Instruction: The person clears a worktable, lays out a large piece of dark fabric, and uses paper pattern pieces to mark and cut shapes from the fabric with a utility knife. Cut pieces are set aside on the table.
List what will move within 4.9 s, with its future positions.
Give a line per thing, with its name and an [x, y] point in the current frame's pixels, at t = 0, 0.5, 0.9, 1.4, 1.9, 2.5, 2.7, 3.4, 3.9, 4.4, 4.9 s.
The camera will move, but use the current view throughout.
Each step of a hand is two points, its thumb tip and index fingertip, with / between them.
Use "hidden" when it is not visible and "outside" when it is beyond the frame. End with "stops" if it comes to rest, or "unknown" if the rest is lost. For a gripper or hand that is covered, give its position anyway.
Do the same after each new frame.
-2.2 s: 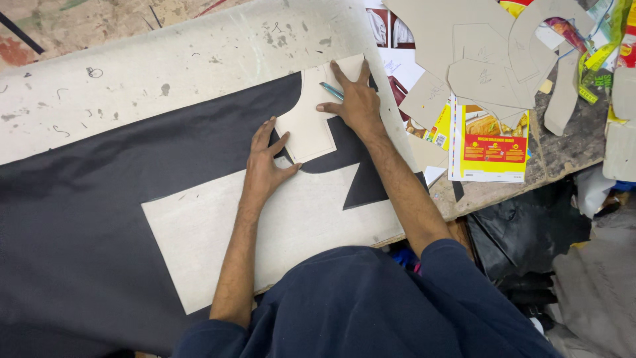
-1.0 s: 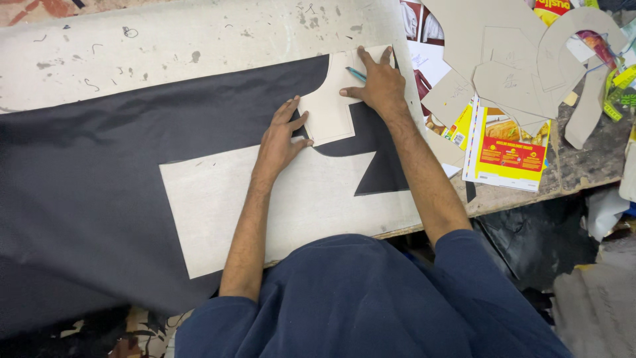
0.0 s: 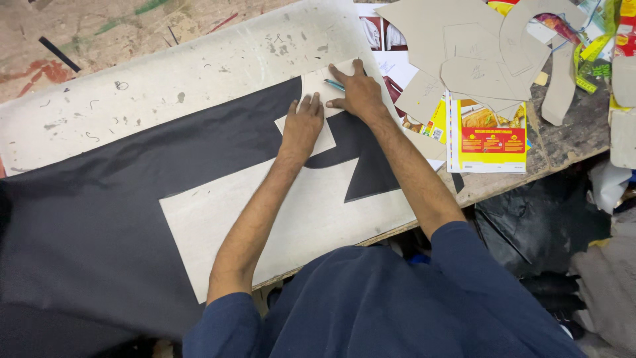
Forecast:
teal utility knife: [335, 86] [341, 85] [340, 92] [350, 88] [441, 161] [356, 222] [350, 232] [375, 185] [335, 116] [335, 120] [344, 122]
wide cardboard pattern with square tab: [320, 94] [324, 99] [323, 98] [327, 104] [316, 103] [319, 99] [323, 98] [323, 102] [318, 106] [319, 109] [320, 116]
left hand: [311, 119]/[319, 98] [299, 130]/[318, 76] [295, 138]/[315, 81] [302, 107]/[330, 80] [314, 102]/[347, 82] [319, 100]/[350, 85] [321, 101]/[351, 85] [312, 122]/[349, 86] [302, 141]/[335, 86] [301, 148]/[334, 89] [303, 133]/[342, 100]
right hand: [321, 107]/[326, 58] [336, 111]/[326, 67] [336, 113]/[325, 70] [343, 103]/[335, 65] [441, 164]/[438, 153] [362, 226]/[355, 216] [355, 238]/[348, 228] [386, 191]/[374, 181] [342, 116]/[330, 113] [344, 124]/[330, 120] [355, 126]/[343, 123]

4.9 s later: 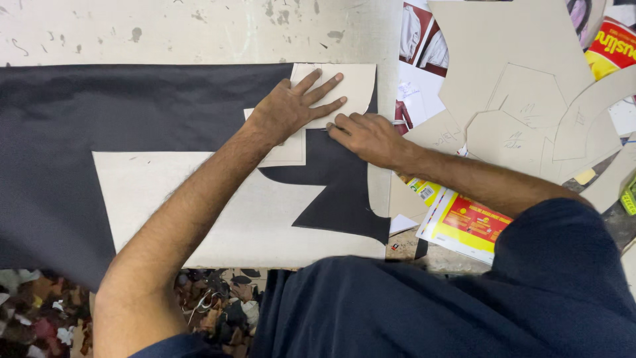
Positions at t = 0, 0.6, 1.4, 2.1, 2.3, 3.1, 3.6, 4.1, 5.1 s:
teal utility knife: [336, 127] [389, 95] [324, 92] [267, 90] [269, 94] outside [280, 148] [282, 127] [280, 152]
wide cardboard pattern with square tab: [313, 107] [314, 110] [315, 101] [331, 85] [332, 85] [317, 96] [330, 89] [346, 93] [329, 88]
left hand: [288, 119]/[345, 99] [293, 106]/[350, 108] [308, 110]/[360, 93] [297, 130]/[296, 114] [293, 132]/[295, 113] [292, 124]/[296, 101] [286, 88]/[293, 83] [345, 89]/[333, 78] [300, 88]/[331, 75]
right hand: [347, 137]/[334, 128] [399, 104]/[376, 105] unknown

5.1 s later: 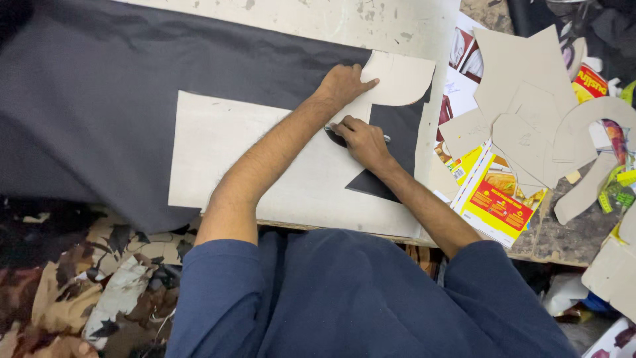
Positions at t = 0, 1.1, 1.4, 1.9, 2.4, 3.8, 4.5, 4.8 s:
teal utility knife: [336, 128] [374, 131] [402, 135] [405, 146] [414, 149] hidden [423, 163] [545, 210]
jagged dark fabric offcut: [386, 159] [386, 159] [388, 160] [384, 161] [384, 163] [395, 163] [393, 169] [505, 186]
left hand: [354, 84]/[381, 77] [342, 96]/[365, 81] [343, 95]/[363, 83] [343, 122]/[363, 88] [343, 122]/[363, 89] [352, 118]/[373, 91] [342, 106]/[366, 80] [338, 121]/[359, 70]
right hand: [340, 130]/[335, 126] [388, 138]/[372, 130] [395, 141]/[401, 129] [394, 150]/[405, 149] [406, 155]/[415, 141] [365, 156]/[368, 153] [410, 157]/[419, 156] [536, 190]/[533, 200]

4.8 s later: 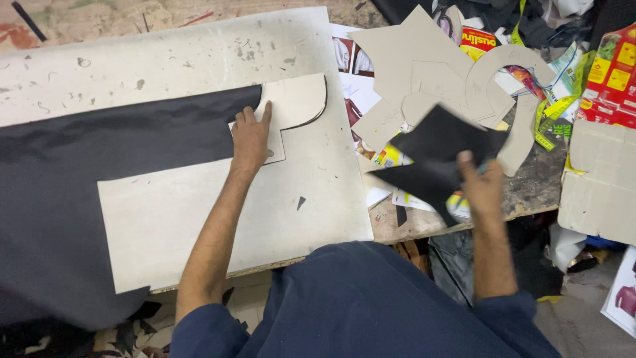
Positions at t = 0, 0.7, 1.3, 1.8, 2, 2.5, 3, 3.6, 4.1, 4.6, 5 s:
teal utility knife: [481, 169] [366, 110] [310, 75] outside [280, 9] [305, 179] [308, 182] [318, 182] [322, 180] [331, 180] [336, 179]
wide cardboard pattern with square tab: [280, 111] [244, 102] [163, 91] [165, 93] [166, 93] [165, 92] [165, 94] [174, 92] [186, 93] [94, 4] [105, 24]
jagged dark fabric offcut: [439, 159] [515, 126] stops
dark fabric piece with square tab: hidden [286, 114] [293, 113] outside outside stops
left hand: [269, 155]/[267, 104] [231, 116]/[225, 108] [179, 103]/[163, 95] [179, 101]/[166, 95] [178, 100]/[169, 97] [178, 98]/[166, 91] [179, 96]/[167, 89] [191, 103]/[179, 94] [194, 103]/[192, 92] [111, 20]/[111, 9] [211, 129]/[195, 97]
right hand: [464, 153]/[468, 163] [356, 112]/[354, 105] [310, 81]/[312, 74] outside [267, 17]/outside [304, 183]/[301, 171] [300, 190]/[304, 172] [314, 186]/[320, 168] [327, 182]/[329, 176] [335, 180]/[336, 175] [340, 181]/[341, 177]

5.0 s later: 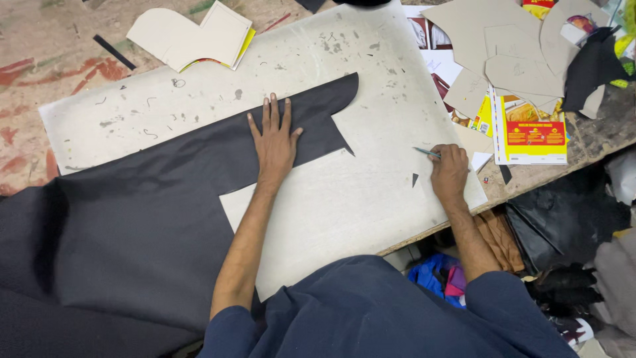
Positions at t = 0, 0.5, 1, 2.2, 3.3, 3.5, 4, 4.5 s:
teal utility knife: [428, 153] [456, 130] [541, 65] hidden [336, 153] [330, 144] [321, 132] [320, 122]
curved cardboard strip pattern: [558, 16] [558, 16] [568, 9] [382, 62] [318, 125] [310, 116] stops
left hand: [301, 128]/[284, 97] [308, 130]/[292, 103] [310, 138]/[291, 109] [307, 128]/[300, 106] [318, 153]/[321, 133] [308, 150]/[308, 133] [310, 161]/[305, 139] [297, 153]/[293, 134]
right hand: [431, 154]/[434, 150] [456, 137]/[463, 130] [538, 69]/[555, 53] [378, 128]/[374, 134] [329, 132]/[319, 141] [315, 125]/[310, 124] [313, 136]/[318, 109] [326, 128]/[319, 108]

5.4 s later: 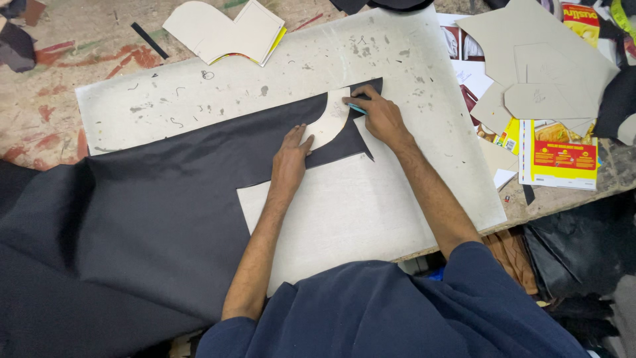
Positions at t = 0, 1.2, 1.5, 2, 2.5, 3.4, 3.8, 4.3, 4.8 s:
teal utility knife: [357, 108] [359, 104] [360, 106] [355, 104] [349, 99] [354, 95] [351, 96] stops
left hand: [306, 150]/[313, 135] [323, 158]/[323, 144] [320, 157]/[321, 143] [322, 157]/[321, 143] [321, 153]/[321, 138] [312, 153]/[312, 137] [311, 155]/[312, 140] [303, 150]/[309, 139] [312, 128]/[333, 107]
right hand: [374, 112]/[346, 102] [350, 114]/[348, 97] [350, 118]/[347, 98] [351, 117]/[345, 95] [347, 107]/[337, 91] [352, 99]/[335, 91] [347, 101]/[334, 93] stops

